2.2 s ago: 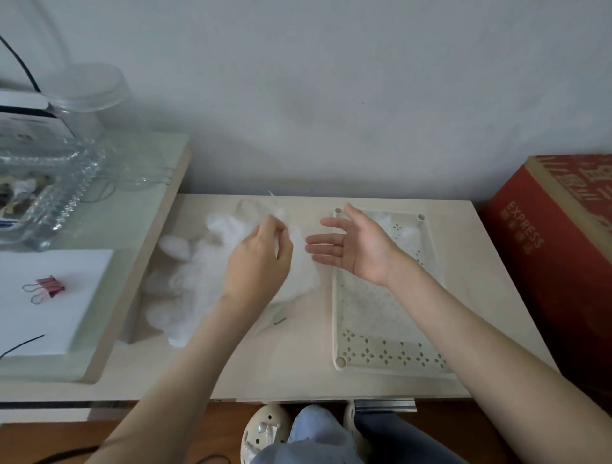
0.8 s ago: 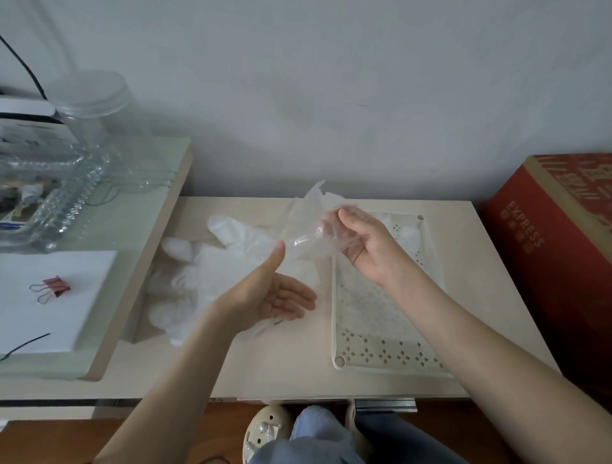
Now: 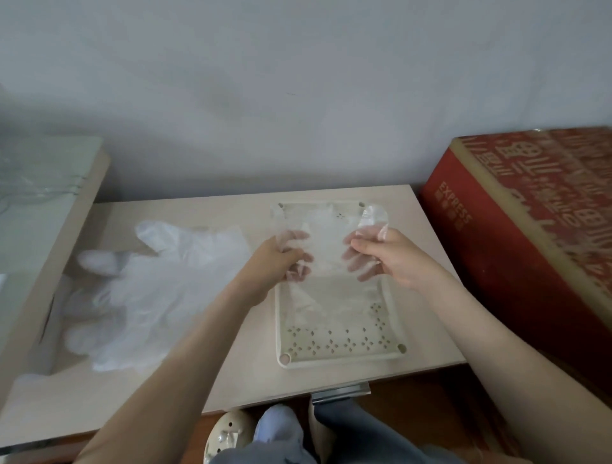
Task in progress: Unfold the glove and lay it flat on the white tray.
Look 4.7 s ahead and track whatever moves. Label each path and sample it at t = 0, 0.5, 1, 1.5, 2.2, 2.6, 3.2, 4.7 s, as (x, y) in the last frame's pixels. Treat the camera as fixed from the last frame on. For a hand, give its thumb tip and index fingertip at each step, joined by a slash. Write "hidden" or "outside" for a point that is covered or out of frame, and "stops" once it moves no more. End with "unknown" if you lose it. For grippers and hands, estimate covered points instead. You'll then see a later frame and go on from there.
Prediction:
left hand: (300, 253)/(308, 239) (311, 244)/(285, 208) (342, 287)/(343, 253) (340, 296)/(335, 259) (340, 268)/(323, 240) (326, 268)/(313, 235) (243, 265)/(224, 250) (283, 235)/(274, 223)
right hand: (352, 242)/(346, 244) (357, 259)/(361, 265) (353, 264)/(361, 276) (384, 245)/(384, 245) (355, 249)/(352, 232) (323, 258)/(321, 235) (313, 259)/(310, 230) (331, 237)/(319, 236)

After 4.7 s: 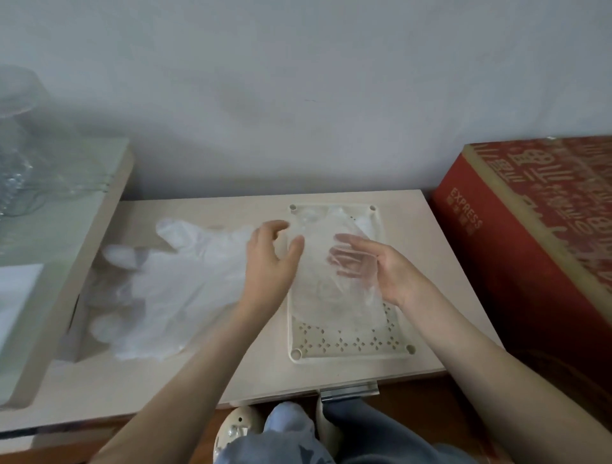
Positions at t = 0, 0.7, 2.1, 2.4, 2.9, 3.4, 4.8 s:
clear plastic glove: (332, 266) (341, 269) (344, 269) (344, 272) (340, 273) (341, 269) (345, 262)
left hand: (299, 234)/(290, 223) (315, 249)/(318, 253) (334, 254)/(344, 245) (338, 261)/(345, 225) (315, 263)/(320, 234) (315, 246)/(328, 254) (305, 238)/(315, 227)
right hand: (345, 238)/(332, 237) (364, 250)/(357, 246) (348, 209)/(343, 205) (340, 230)/(332, 203) (341, 224)/(356, 183) (351, 241)/(341, 215) (362, 222)/(355, 196)

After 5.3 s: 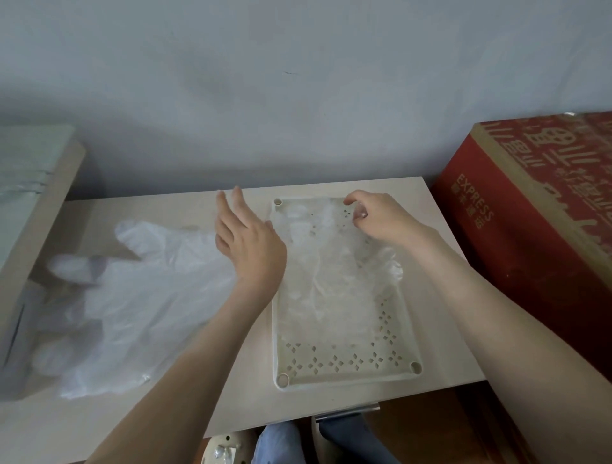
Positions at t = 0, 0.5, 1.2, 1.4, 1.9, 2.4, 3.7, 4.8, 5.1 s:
clear plastic glove: hidden hidden hidden hidden hidden hidden hidden (246, 220) (317, 261)
left hand: (262, 226)/(233, 187) (344, 290)/(337, 246) (347, 305)/(338, 253) (350, 310)/(340, 257) (347, 310)/(336, 257) (347, 303)/(331, 253) (312, 265)/(299, 242) (245, 246)/(255, 252) (328, 310)/(330, 308)
right hand: (360, 214)/(346, 203) (363, 218)/(352, 209) (382, 248)/(392, 249) (385, 262)/(402, 270) (393, 271)/(395, 272) (391, 262)/(390, 263) (348, 269)/(348, 236) (302, 208)/(263, 243) (314, 246)/(306, 244)

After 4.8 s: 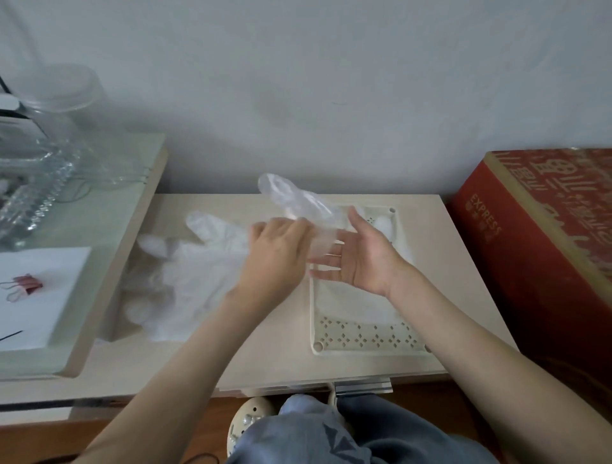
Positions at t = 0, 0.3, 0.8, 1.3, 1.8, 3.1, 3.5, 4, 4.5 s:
clear plastic glove: (304, 212) (353, 251) (373, 265) (369, 261) (369, 261) (363, 264) (362, 263) stops
left hand: (304, 231)/(307, 238) (361, 287)/(361, 290) (357, 226)/(358, 252) (342, 239)/(344, 241) (346, 247)/(354, 221) (359, 278)/(345, 240) (364, 277)/(345, 238) (362, 279)/(345, 238) (363, 272)/(347, 244)
right hand: (345, 207)/(311, 233) (351, 239)/(342, 239) (389, 233)/(375, 228) (398, 236)/(396, 241) (387, 224)/(383, 212) (363, 230)/(360, 206) (390, 215)/(401, 189) (408, 253)/(410, 250) (367, 279)/(369, 253)

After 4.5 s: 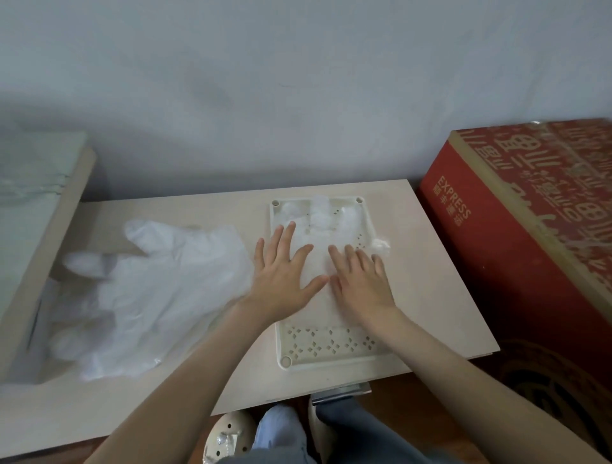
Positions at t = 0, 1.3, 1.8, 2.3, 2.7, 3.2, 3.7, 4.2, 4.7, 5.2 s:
clear plastic glove: hidden (306, 246) (328, 253) (322, 253) (332, 260) stops
left hand: (326, 274)/(311, 242) (290, 276)/(297, 274) (299, 224)/(266, 220) (293, 238)/(296, 241) (302, 245)/(306, 249) (308, 235)/(319, 233) (316, 262)/(335, 215) (286, 223)/(296, 224) (287, 231)/(262, 192) (338, 282)/(316, 239)
right hand: (335, 277)/(336, 249) (317, 203)/(278, 222) (348, 242)/(337, 213) (342, 241)/(356, 207) (367, 254)/(368, 231) (362, 257)/(354, 233) (376, 225)/(355, 211) (352, 225)/(347, 206) (354, 233)/(362, 199) (360, 227)/(363, 203)

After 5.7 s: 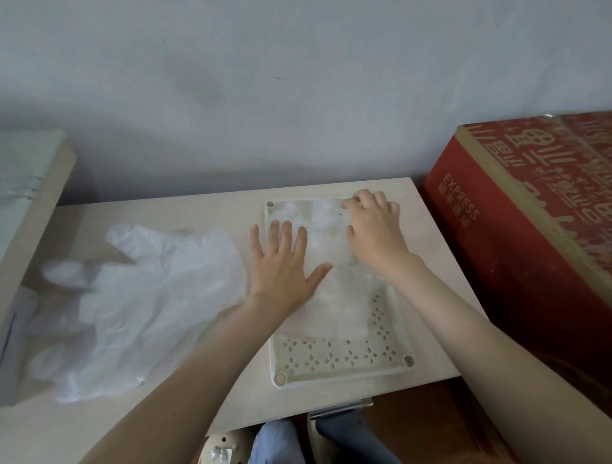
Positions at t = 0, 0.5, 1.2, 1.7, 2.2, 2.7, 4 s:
left hand: (328, 262)/(300, 220) (315, 263)/(280, 220) (314, 262)/(280, 221) (312, 273)/(312, 244) (318, 274)/(314, 243) (205, 302)/(195, 280) (319, 285)/(311, 246)
right hand: (355, 220)/(344, 200) (295, 222)/(307, 213) (319, 221)/(321, 202) (315, 274)/(312, 244) (340, 271)/(356, 238) (335, 266)/(309, 237) (349, 265)/(338, 240)

